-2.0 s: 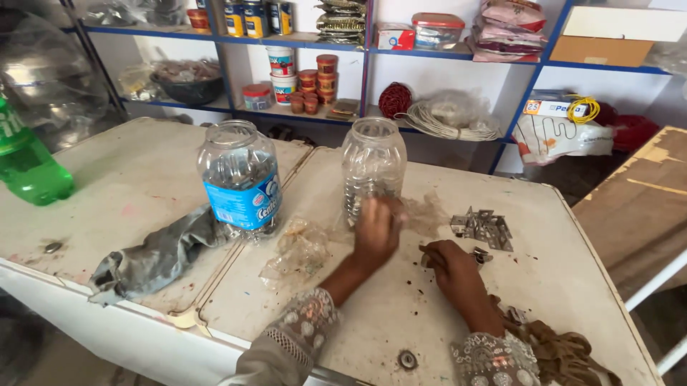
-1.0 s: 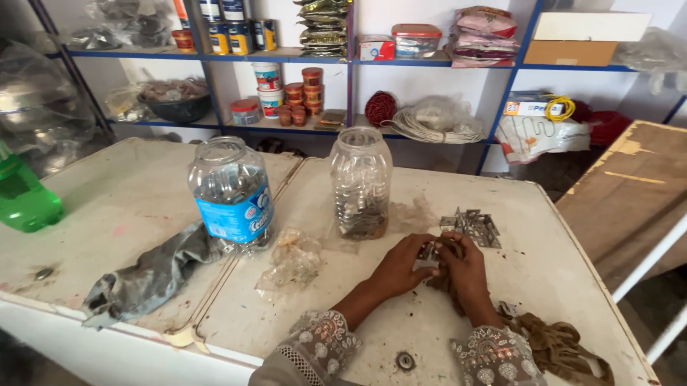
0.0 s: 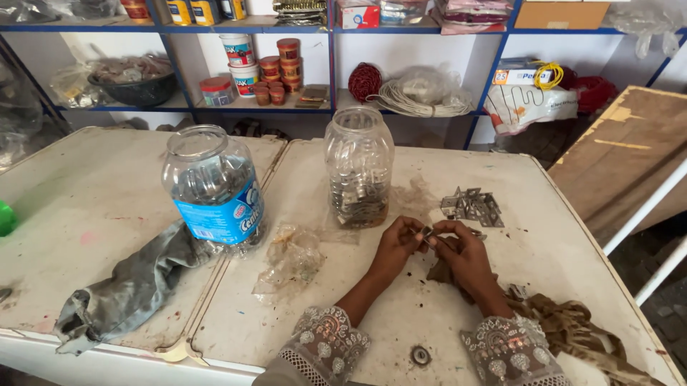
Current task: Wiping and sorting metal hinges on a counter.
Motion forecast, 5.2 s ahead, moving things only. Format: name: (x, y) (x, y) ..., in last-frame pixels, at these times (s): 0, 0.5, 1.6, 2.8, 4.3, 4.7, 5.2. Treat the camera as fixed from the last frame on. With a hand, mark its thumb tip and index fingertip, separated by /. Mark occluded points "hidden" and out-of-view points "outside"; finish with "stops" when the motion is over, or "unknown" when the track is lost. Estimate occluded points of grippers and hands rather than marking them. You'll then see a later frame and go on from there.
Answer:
small metal hinge: (424, 234) (424, 238) (419, 238) (425, 237) (431, 240) (427, 233) (440, 245)
left hand: (422, 234)/(424, 227) (426, 237)/(427, 233) (407, 222)/(416, 227) (438, 258)/(431, 224) (429, 251)/(433, 221) (425, 248)/(431, 220) (432, 254)/(433, 226)
right hand: (433, 241)/(434, 229) (433, 241)/(429, 239) (439, 242)/(437, 234) (436, 248)/(439, 225) (439, 247)/(439, 223) (450, 234)/(449, 225) (445, 233)/(442, 227)

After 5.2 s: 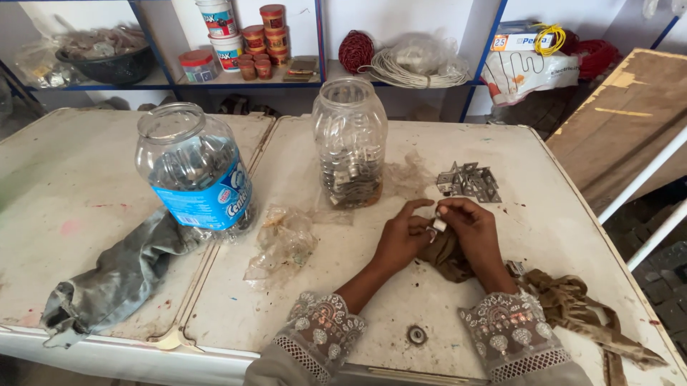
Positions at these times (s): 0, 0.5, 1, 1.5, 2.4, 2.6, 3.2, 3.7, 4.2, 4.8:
small metal hinge: (438, 224) (421, 206) (437, 212) (437, 217) (415, 205) (420, 207) (428, 212) (430, 215) (420, 218) (421, 218)
brown cloth rag: (445, 254) (441, 255) (439, 258) (436, 259) (433, 252) (434, 253) (432, 254) (435, 249) stops
left hand: (430, 234)/(431, 205) (420, 219)/(417, 200) (429, 229)/(430, 207) (428, 228)/(430, 210) (414, 211)/(411, 204) (418, 216)/(415, 206) (429, 224)/(424, 213) (420, 216)/(421, 207) (408, 215)/(422, 207) (412, 215)/(417, 209)

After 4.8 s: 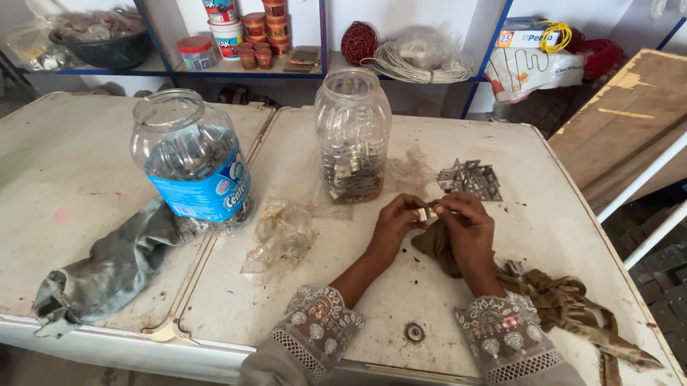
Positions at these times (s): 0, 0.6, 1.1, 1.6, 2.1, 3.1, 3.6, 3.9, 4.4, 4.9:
small metal hinge: (423, 214) (420, 209) (429, 218) (427, 211) (425, 207) (433, 217) (406, 210) (404, 211) (404, 211) (418, 217)
left hand: (415, 211)/(419, 205) (416, 208)/(420, 199) (431, 221)/(434, 205) (420, 212)/(426, 207) (410, 205)/(416, 209) (423, 212)/(428, 219) (414, 207)/(413, 214) stops
right hand: (439, 209)/(438, 203) (433, 219)/(431, 198) (445, 211)/(442, 217) (441, 214)/(438, 208) (456, 202)/(446, 199) (448, 205)/(445, 190) (421, 221)/(416, 206) (422, 218)/(418, 209) stops

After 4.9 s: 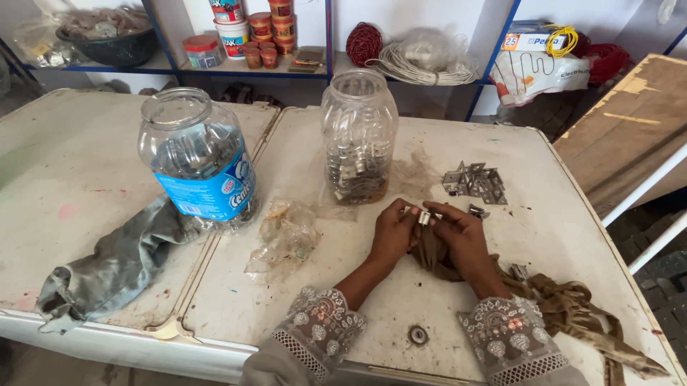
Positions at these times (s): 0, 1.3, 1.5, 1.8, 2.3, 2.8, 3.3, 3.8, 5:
small metal hinge: (424, 218) (425, 213) (421, 209) (414, 212) (426, 220) (417, 210) (423, 211) (414, 209) (417, 205)
left hand: (416, 208)/(417, 216) (419, 206)/(420, 209) (418, 207)/(418, 207) (421, 213)/(418, 209) (427, 218)/(426, 218) (412, 202)/(418, 201) (417, 202)/(421, 206) (410, 197)/(415, 197) (411, 203)/(416, 197)
right hand: (433, 221)/(425, 207) (448, 210)/(439, 202) (456, 208)/(448, 199) (430, 224)/(431, 211) (450, 208)/(446, 208) (455, 208)/(448, 205) (434, 221)/(433, 215) (455, 210)/(454, 204) (445, 215)/(442, 212)

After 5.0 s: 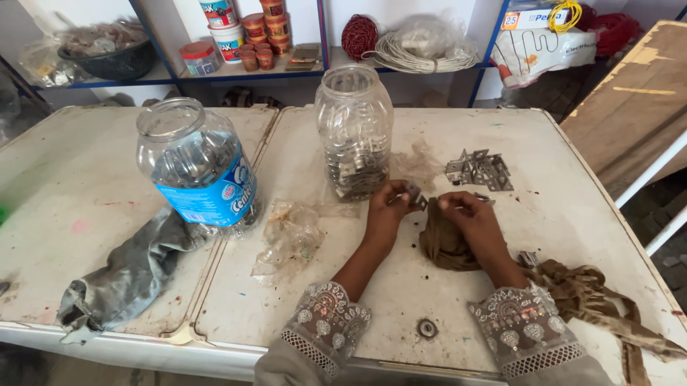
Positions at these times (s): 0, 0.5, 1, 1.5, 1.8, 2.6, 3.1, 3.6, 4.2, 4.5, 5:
small metal hinge: (415, 196) (416, 202) (426, 207) (420, 203) (417, 210) (416, 209) (423, 204) (419, 207) (425, 199) (431, 201) (427, 196)
left hand: (409, 194)/(414, 187) (406, 201)/(418, 190) (417, 195)/(432, 190) (411, 191)/(431, 193) (407, 188)/(423, 195) (417, 193)/(423, 192) (428, 206)/(429, 194) (427, 212)/(428, 194) (423, 208)/(426, 186) (429, 212)/(429, 189) (416, 197)/(417, 194)
right hand: (444, 205)/(441, 201) (444, 210)/(444, 202) (438, 213)/(436, 194) (435, 216)/(430, 205) (436, 211)/(436, 200) (425, 218)/(431, 193) (437, 212)/(440, 188) (441, 211)/(439, 185) (448, 205)/(456, 188) (441, 206)/(443, 194) (434, 208)/(437, 197)

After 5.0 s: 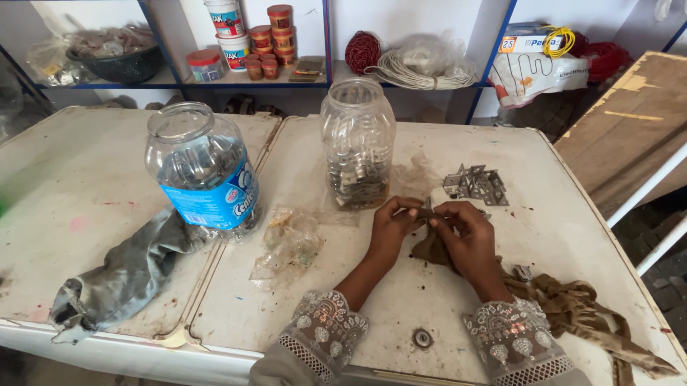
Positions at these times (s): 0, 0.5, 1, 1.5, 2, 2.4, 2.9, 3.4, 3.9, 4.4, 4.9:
small metal hinge: (426, 210) (424, 218) (430, 215) (426, 215) (428, 206) (427, 212) (427, 212) (425, 209) (387, 189) (415, 206) (417, 212)
brown cloth rag: (433, 247) (432, 248) (437, 248) (440, 249) (438, 249) (437, 252) (440, 251) (441, 252) (441, 249) (446, 240) (445, 240)
left hand: (415, 210)/(417, 208) (414, 210)/(416, 209) (415, 213)/(414, 211) (416, 213)/(417, 207) (426, 221)/(425, 203) (422, 220)/(428, 202) (426, 225)/(430, 205) (422, 223)/(422, 204) (390, 197)/(394, 188) (411, 213)/(417, 195) (421, 225)/(420, 200)
right hand: (434, 222)/(436, 211) (433, 225)/(432, 214) (441, 220)/(438, 214) (440, 218)/(437, 211) (437, 218)/(439, 206) (433, 225)/(435, 194) (438, 222)/(440, 205) (440, 223)/(444, 211) (439, 224)/(441, 215) (456, 211)/(455, 202) (456, 211)/(454, 201)

